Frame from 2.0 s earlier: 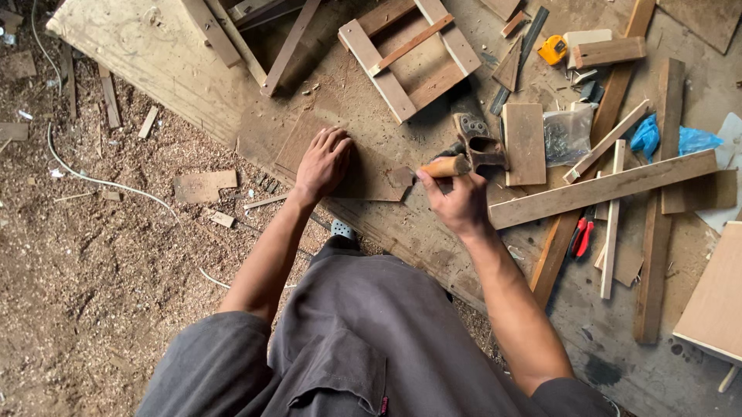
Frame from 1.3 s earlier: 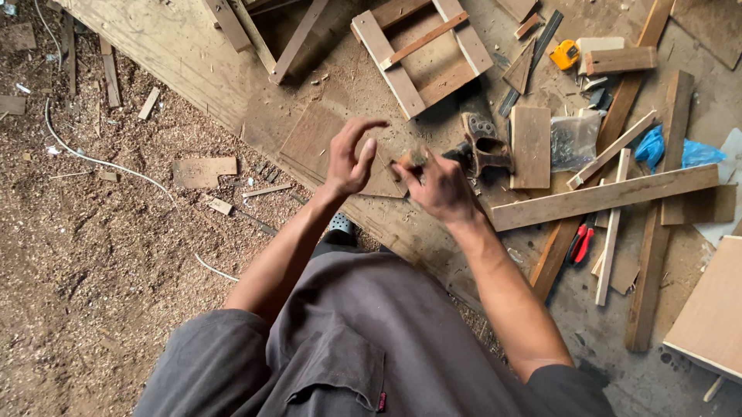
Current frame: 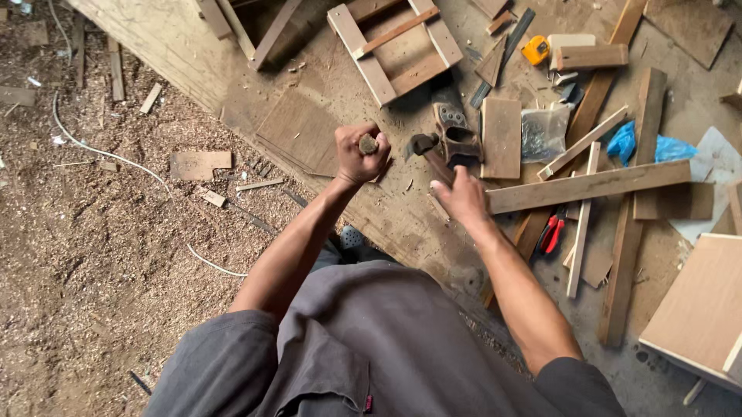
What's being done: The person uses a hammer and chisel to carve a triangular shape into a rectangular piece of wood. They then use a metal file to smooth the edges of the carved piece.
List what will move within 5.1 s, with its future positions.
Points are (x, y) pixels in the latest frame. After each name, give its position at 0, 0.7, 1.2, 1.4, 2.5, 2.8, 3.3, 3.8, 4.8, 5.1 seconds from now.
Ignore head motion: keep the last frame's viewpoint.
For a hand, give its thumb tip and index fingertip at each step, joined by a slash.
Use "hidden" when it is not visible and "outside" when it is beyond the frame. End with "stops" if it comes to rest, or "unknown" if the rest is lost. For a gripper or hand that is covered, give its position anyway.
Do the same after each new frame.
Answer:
wood-handled chisel: (369, 147) (365, 148) (363, 147) (367, 148) (363, 147) (356, 144) (303, 166) (300, 154) (330, 149) (344, 135)
claw hammer: (434, 158) (431, 148) (413, 154) (444, 129) (409, 160) (428, 132) (425, 154) (432, 151) (419, 139) (409, 134)
left hand: (382, 133)/(373, 147) (386, 136)/(379, 145) (383, 141)/(384, 150) (385, 136)/(379, 150) (385, 143)/(393, 141) (371, 127)/(363, 150) (260, 153)/(266, 165) (270, 142)/(273, 151) (343, 127)/(339, 147) (368, 127)/(366, 134)
right hand: (436, 186)/(453, 180) (440, 179)/(453, 168) (434, 181)/(448, 175) (464, 179)/(473, 169) (428, 195)/(442, 188) (439, 178)/(449, 172) (434, 184)/(438, 187) (440, 180)/(444, 189) (433, 179)/(437, 182) (424, 175)/(435, 176)

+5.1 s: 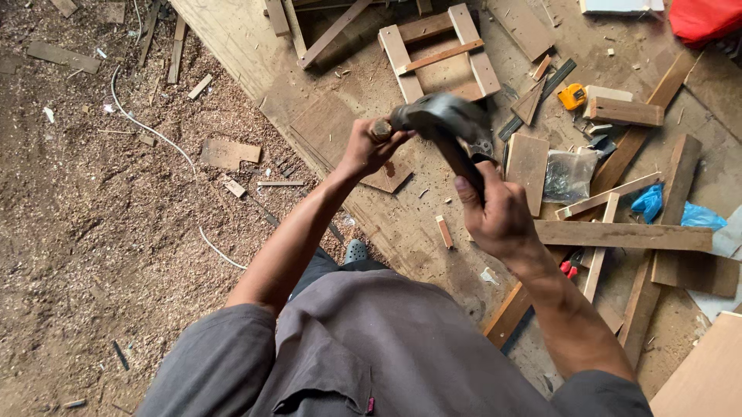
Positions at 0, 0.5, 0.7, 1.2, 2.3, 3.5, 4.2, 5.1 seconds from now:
wood-handled chisel: (381, 136) (389, 136) (393, 132) (390, 131) (356, 146) (332, 154) (329, 146) (348, 143)
claw hammer: (450, 139) (437, 134) (499, 83) (493, 62) (439, 141) (418, 183) (411, 196) (413, 197)
left hand: (406, 132)/(402, 138) (417, 131)/(411, 137) (415, 127)/(411, 134) (412, 123)/(411, 128) (359, 119)/(363, 136) (319, 132)/(326, 143) (316, 126)/(323, 134) (351, 125)/(350, 138)
right hand: (458, 180)/(467, 184) (455, 169)/(468, 180) (503, 152)/(507, 156) (499, 143)/(508, 148) (447, 177)/(453, 175) (424, 204)/(429, 207) (420, 216)/(425, 215) (421, 217)/(427, 216)

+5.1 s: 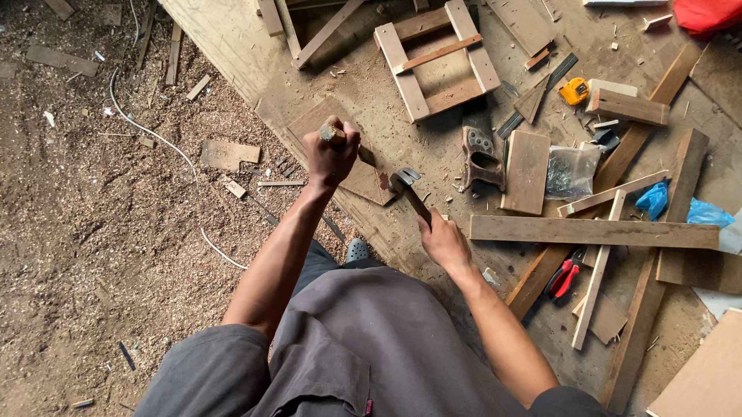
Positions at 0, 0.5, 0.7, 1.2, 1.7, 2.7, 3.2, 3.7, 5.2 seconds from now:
wood-handled chisel: (345, 142) (372, 132) (388, 129) (397, 126) (400, 125) (387, 138) (320, 153) (316, 155) (377, 157)
claw hammer: (413, 196) (467, 134) (486, 105) (467, 112) (490, 103) (440, 140) (440, 182) (420, 198) (479, 163)
left hand: (348, 124)/(348, 137) (389, 123)/(378, 133) (407, 126)/(391, 134) (415, 128)/(387, 136) (413, 132)/(397, 139) (398, 131)/(385, 139) (298, 139)/(307, 154) (281, 149)/(304, 158) (402, 143)/(392, 167)
right hand: (421, 216)/(428, 215) (465, 174)/(462, 183) (482, 155)/(488, 158) (464, 161)/(469, 164) (470, 161)/(479, 161) (441, 174)/(455, 172) (439, 206)/(443, 219) (423, 215)/(429, 220) (472, 207)/(472, 215)

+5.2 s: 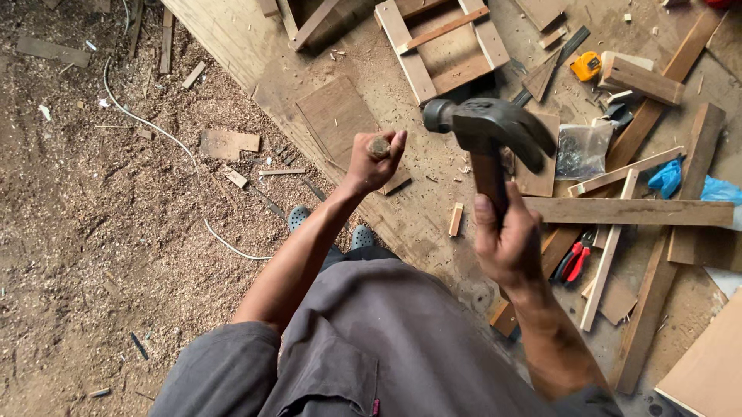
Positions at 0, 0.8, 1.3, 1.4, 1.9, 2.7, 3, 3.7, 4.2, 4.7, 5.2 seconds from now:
wood-handled chisel: (379, 151) (398, 153) (366, 144) (351, 140) (333, 138) (349, 125) (351, 122) (357, 121) (373, 111) (379, 108) (380, 110)
claw hammer: (487, 156) (470, 153) (449, 176) (444, 186) (440, 201) (438, 199) (440, 195) (442, 184) (420, 49) (427, 27) (441, 10)
left hand: (404, 136)/(395, 161) (420, 148)/(407, 163) (375, 115)/(373, 129) (351, 103)/(351, 118) (322, 113)/(318, 128) (346, 95)/(340, 110) (349, 92)/(343, 107) (360, 83)/(359, 101) (391, 84)/(381, 106) (393, 87)/(381, 103) (396, 87)/(386, 106)
right hand: (481, 204)/(480, 210) (476, 199)/(485, 196) (457, 206)/(460, 210) (447, 214)/(450, 224) (443, 224)/(446, 226) (443, 223)/(443, 228) (443, 219)/(442, 225) (447, 209)/(446, 218) (454, 73)/(465, 80) (458, 60)/(475, 69) (450, 59)/(463, 57)

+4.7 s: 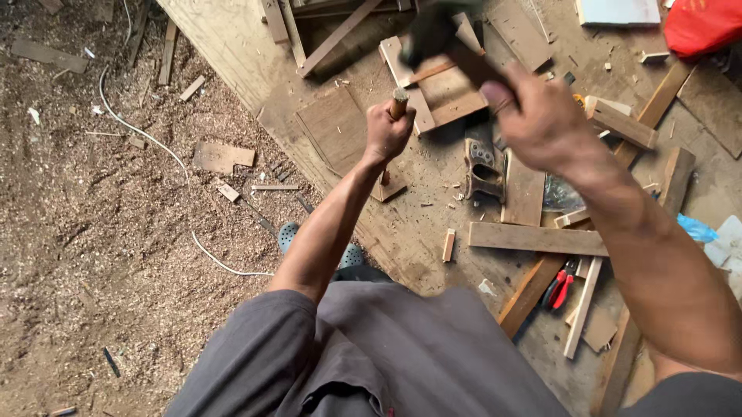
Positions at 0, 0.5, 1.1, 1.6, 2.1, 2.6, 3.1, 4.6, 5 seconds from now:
wood-handled chisel: (394, 123) (395, 124) (378, 129) (360, 141) (341, 140) (331, 150) (332, 154) (357, 150) (402, 135)
claw hammer: (458, 51) (473, 37) (436, 167) (428, 197) (430, 195) (431, 196) (432, 196) (431, 193) (495, 90)
left hand: (409, 104)/(396, 118) (412, 104)/(400, 122) (389, 105)/(381, 123) (357, 104)/(354, 120) (319, 105)/(322, 125) (295, 117)/(305, 132) (295, 127)/(305, 139) (351, 118)/(353, 133) (419, 121)/(411, 141)
right hand: (486, 82)/(497, 91) (480, 80)/(487, 80) (445, 193)/(448, 201) (436, 216)/(443, 214) (436, 215)/(441, 218) (437, 216)/(442, 220) (437, 216)/(441, 220) (437, 214)/(438, 217) (503, 144)/(500, 154)

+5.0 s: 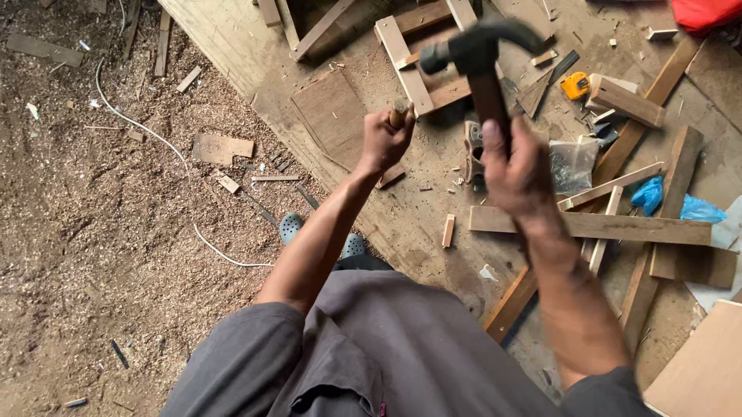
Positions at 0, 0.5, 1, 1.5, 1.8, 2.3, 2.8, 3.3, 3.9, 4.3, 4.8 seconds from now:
wood-handled chisel: (394, 125) (391, 126) (393, 130) (395, 127) (395, 126) (381, 132) (342, 142) (328, 156) (344, 155) (346, 156) (363, 156)
claw hammer: (483, 75) (463, 58) (512, 47) (430, 103) (475, 47) (429, 171) (420, 187) stops
left hand: (411, 111)/(404, 131) (407, 115)/(398, 135) (408, 117)/(399, 137) (411, 119)/(402, 134) (410, 122)/(396, 137) (398, 119)/(388, 142) (342, 109)/(337, 126) (308, 124)/(308, 134) (327, 116)/(329, 133) (330, 118)/(335, 138) (372, 124)/(371, 144)
right hand: (491, 129)/(490, 141) (486, 106)/(493, 117) (485, 78)/(487, 94) (457, 116)/(472, 119) (460, 109)/(468, 106) (441, 196)/(445, 202) (427, 209)/(436, 211) (430, 210)/(436, 213) (429, 210)/(433, 208) (429, 210)/(432, 211) (430, 210)/(434, 216)

